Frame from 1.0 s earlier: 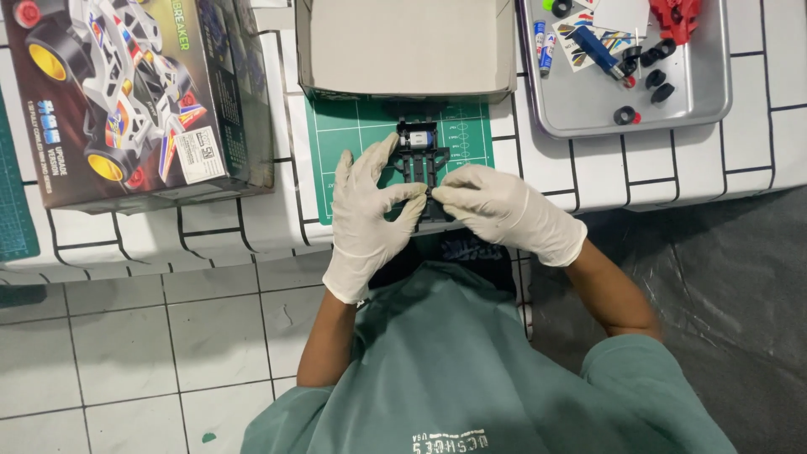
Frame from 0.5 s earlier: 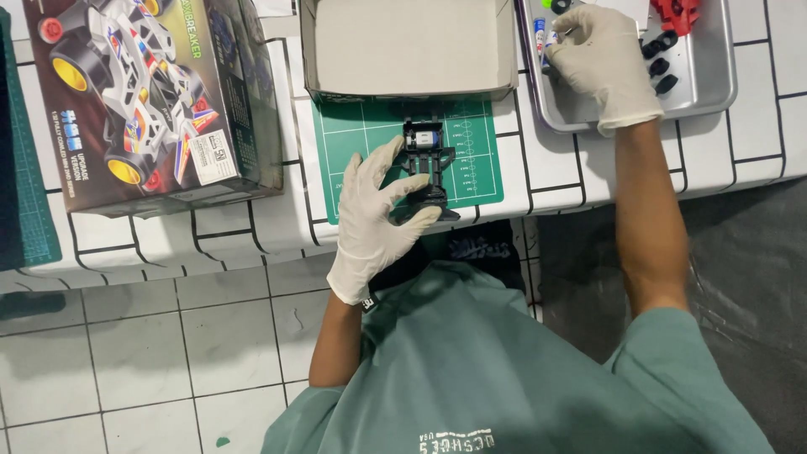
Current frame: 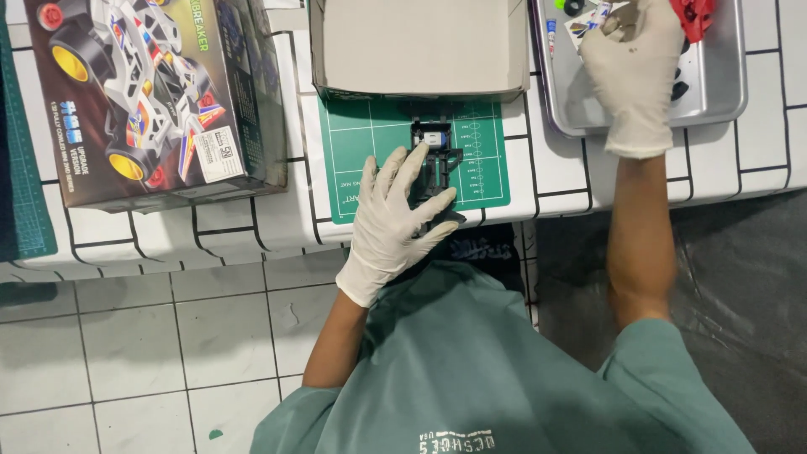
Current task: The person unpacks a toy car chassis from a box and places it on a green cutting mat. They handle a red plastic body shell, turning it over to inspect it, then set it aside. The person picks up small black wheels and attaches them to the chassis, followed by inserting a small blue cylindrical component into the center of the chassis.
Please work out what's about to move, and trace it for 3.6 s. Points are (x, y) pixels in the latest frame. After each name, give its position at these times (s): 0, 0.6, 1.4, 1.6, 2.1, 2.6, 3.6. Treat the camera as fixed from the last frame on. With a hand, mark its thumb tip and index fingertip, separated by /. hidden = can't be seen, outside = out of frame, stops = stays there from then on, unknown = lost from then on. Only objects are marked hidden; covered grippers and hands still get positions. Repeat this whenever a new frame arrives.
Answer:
blue and white AA battery: (508, 99) (437, 165) (438, 167) (439, 167) (438, 160) stops
blue and white AA battery: (551, 37) (551, 37) (551, 37) (551, 37) (551, 37) (552, 28) (425, 171)
left hand: (463, 219)/(450, 190) (452, 211)/(439, 191) (453, 211)/(438, 191) (456, 212)/(437, 188) (449, 224)/(447, 165) (455, 229)/(449, 163) (452, 228)/(415, 160)
right hand: (599, 40)/(598, 17) (434, 168)/(431, 144) (433, 181)/(431, 147) (433, 177)/(432, 145) (464, 157)/(449, 146) (553, 29)/(548, 18) (438, 181)/(433, 181)

